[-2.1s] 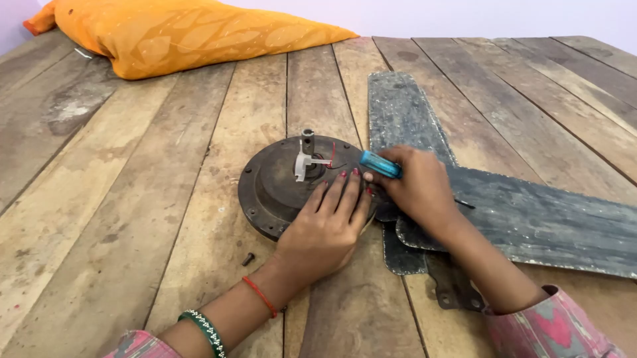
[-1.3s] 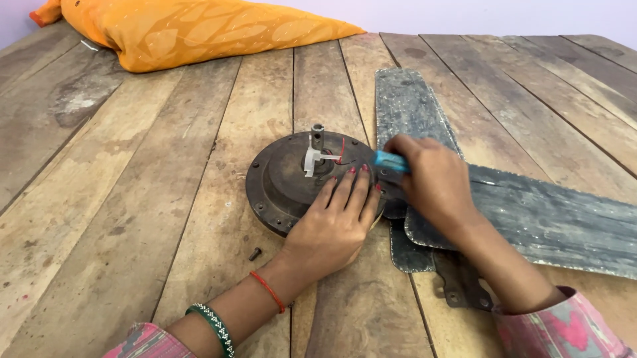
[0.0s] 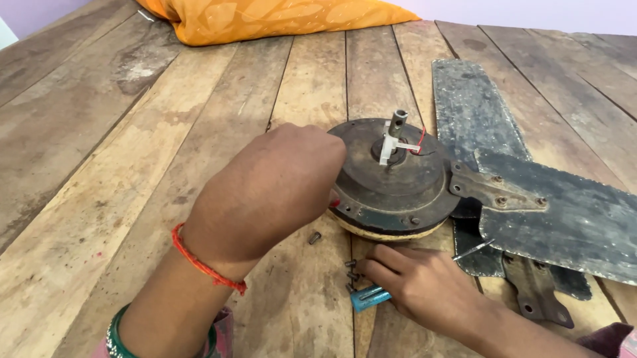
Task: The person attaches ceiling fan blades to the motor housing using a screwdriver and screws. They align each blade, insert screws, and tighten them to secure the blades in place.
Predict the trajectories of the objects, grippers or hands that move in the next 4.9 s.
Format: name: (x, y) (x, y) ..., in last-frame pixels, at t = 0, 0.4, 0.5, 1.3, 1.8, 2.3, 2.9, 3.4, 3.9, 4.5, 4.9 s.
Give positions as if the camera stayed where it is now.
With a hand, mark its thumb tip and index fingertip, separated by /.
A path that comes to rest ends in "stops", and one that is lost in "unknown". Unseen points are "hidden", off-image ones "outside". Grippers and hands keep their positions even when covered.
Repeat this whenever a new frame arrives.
blue-handled screwdriver: (390, 290) (409, 281) (422, 270) (442, 227) (435, 278) (380, 313) (385, 327) (383, 321) (387, 317) (399, 305) (395, 302)
long dark screw: hidden hidden hidden hidden hidden hidden (328, 148) (319, 153) (309, 159) (324, 265) (324, 265)
left hand: (326, 196)/(315, 181) (370, 199)/(367, 198) (382, 196)/(378, 193) (402, 244)/(393, 183) (379, 231)/(394, 192) (376, 216)/(385, 199) (324, 141)/(323, 130) (313, 139)/(313, 141) (299, 143)/(294, 149) (293, 223)/(287, 221) (295, 149)/(302, 149)
right hand: (387, 288)/(367, 267) (406, 279)/(385, 258) (411, 272)/(400, 255) (434, 234)/(414, 211) (414, 253)/(388, 249) (389, 308)/(378, 295) (381, 314)/(359, 291) (378, 306)/(356, 292) (371, 301)/(361, 286) (390, 296)/(368, 267) (384, 292)/(367, 267)

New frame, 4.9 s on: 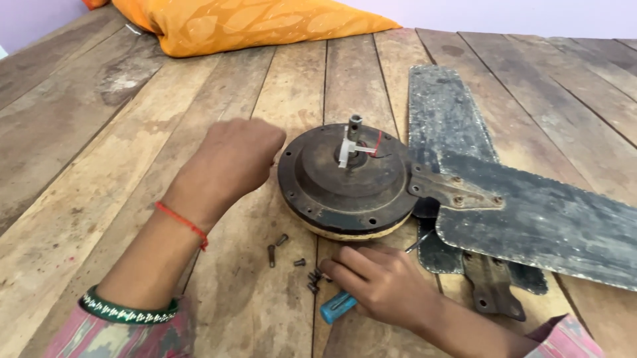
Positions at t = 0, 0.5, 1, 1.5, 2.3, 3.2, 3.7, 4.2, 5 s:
blue-handled screwdriver: (356, 296) (349, 302) hidden hidden hidden (358, 285) (401, 301) (433, 248) (390, 190)
round fan motor housing: (349, 177) (349, 177) (349, 177) (349, 177) (349, 177) (361, 176) (357, 169) (335, 175) (340, 174)
dark fan blade with bracket: (547, 221) (547, 221) (545, 232) (548, 178) (472, 156) stops
left hand: (262, 154)/(269, 154) (399, 128)/(391, 111) (492, 183)/(469, 165) (501, 133)/(467, 134) (439, 152)/(432, 150) (434, 202)/(447, 167) (382, 233)/(417, 215) (288, 248)/(321, 218) (323, 231)/(318, 174)
right hand: (347, 288)/(329, 264) (343, 292)/(328, 270) (333, 290)/(324, 272) (336, 295)/(326, 275) (338, 293)/(328, 270) (358, 277)/(347, 266) (388, 282)/(376, 267) (412, 235)/(409, 222) (370, 204)/(374, 185)

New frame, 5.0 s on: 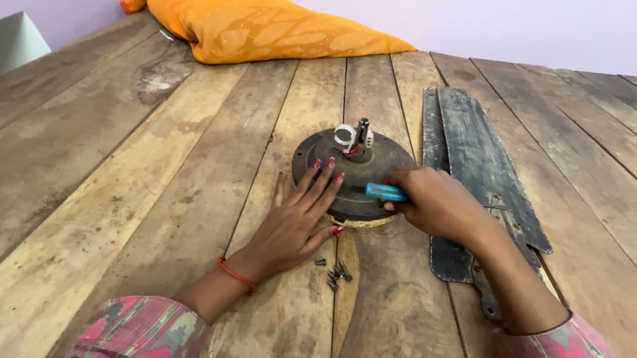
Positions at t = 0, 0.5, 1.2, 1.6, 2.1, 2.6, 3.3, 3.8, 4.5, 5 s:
blue-handled screwdriver: (404, 195) (354, 259) (537, 159) (544, 157) (551, 153) (552, 153) (549, 159) (548, 158) (545, 155) (450, 208)
bunch of dark screws: (338, 274) (338, 274) (338, 274) (325, 277) (333, 281) (343, 303) (361, 341) (360, 335) (356, 329) (346, 322)
left hand: (340, 229)/(339, 176) (319, 206)/(313, 160) (339, 233)/(337, 177) (330, 248)/(328, 240) (355, 258)/(353, 236) (361, 271)/(373, 279) (386, 307)/(381, 352) (379, 294)/(389, 334) (369, 280)/(383, 320) (333, 239)/(355, 273)
right hand: (385, 207)/(389, 190) (364, 250)/(350, 248) (486, 160)/(488, 139) (501, 162)/(502, 151) (510, 150)/(511, 139) (511, 156)/(515, 137) (504, 165)/(513, 146) (497, 167)/(508, 149) (508, 157)/(508, 142) (428, 200)/(435, 192)

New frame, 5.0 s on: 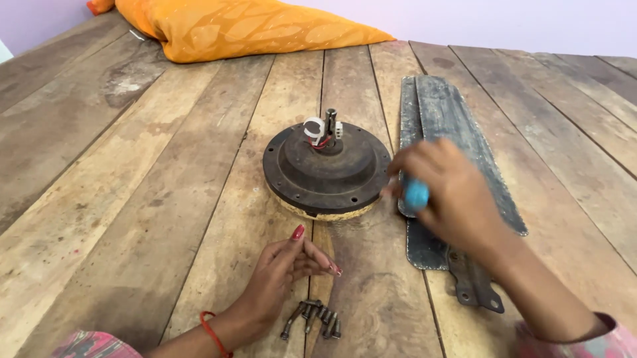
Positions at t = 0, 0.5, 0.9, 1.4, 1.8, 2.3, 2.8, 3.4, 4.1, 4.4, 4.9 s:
blue-handled screwdriver: (414, 191) (394, 292) (383, 285) (376, 278) (378, 271) stops
dark fan blade with bracket: (453, 134) (453, 134) (453, 134) (453, 134) (453, 134) (459, 148) (462, 151) (476, 144) (516, 158) stops
right hand: (392, 184)/(398, 175) (391, 295)/(374, 279) (392, 296)/(381, 286) (392, 281)/(375, 276) (461, 207)/(460, 202) (492, 193)/(512, 192) (503, 193)/(510, 189) (492, 177)/(491, 178) (471, 162)/(479, 172) (456, 170)/(469, 177) (448, 180)/(448, 178)

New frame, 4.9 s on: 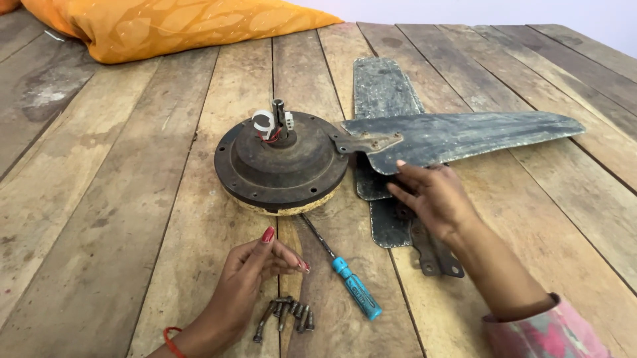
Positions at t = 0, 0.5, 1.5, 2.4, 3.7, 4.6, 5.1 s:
short dark screw: hidden hidden hidden (300, 299) (368, 219) (333, 250) hidden
left hand: (268, 233)/(292, 265) (269, 234)/(292, 265) (253, 227)/(277, 251) (255, 226)/(278, 254) (261, 229)/(281, 256) (279, 246)/(278, 231) (284, 257)/(298, 240)
right hand: (403, 164)/(405, 162) (370, 186)/(414, 171) (295, 323)/(303, 298) (298, 313)/(302, 298) (385, 200)/(360, 203) (318, 257)/(321, 252) (331, 242)/(333, 237)

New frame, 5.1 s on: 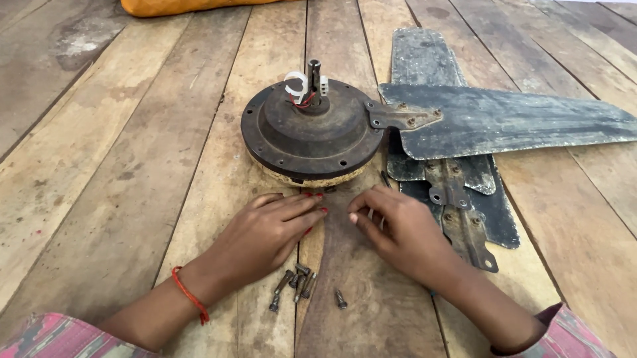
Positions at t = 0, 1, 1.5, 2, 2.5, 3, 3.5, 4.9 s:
left hand: (305, 229)/(321, 214) (296, 216)/(302, 196) (294, 223)/(307, 218) (292, 216)/(301, 203) (288, 199)/(295, 178) (221, 137)/(213, 110) (244, 149)/(247, 90) (245, 162)/(252, 122)
right hand: (354, 218)/(357, 214) (358, 217)/(355, 205) (364, 238)/(359, 223) (364, 243)/(359, 232) (421, 155)/(405, 165) (478, 160)/(471, 125) (496, 159)/(471, 122) (503, 152)/(471, 123)

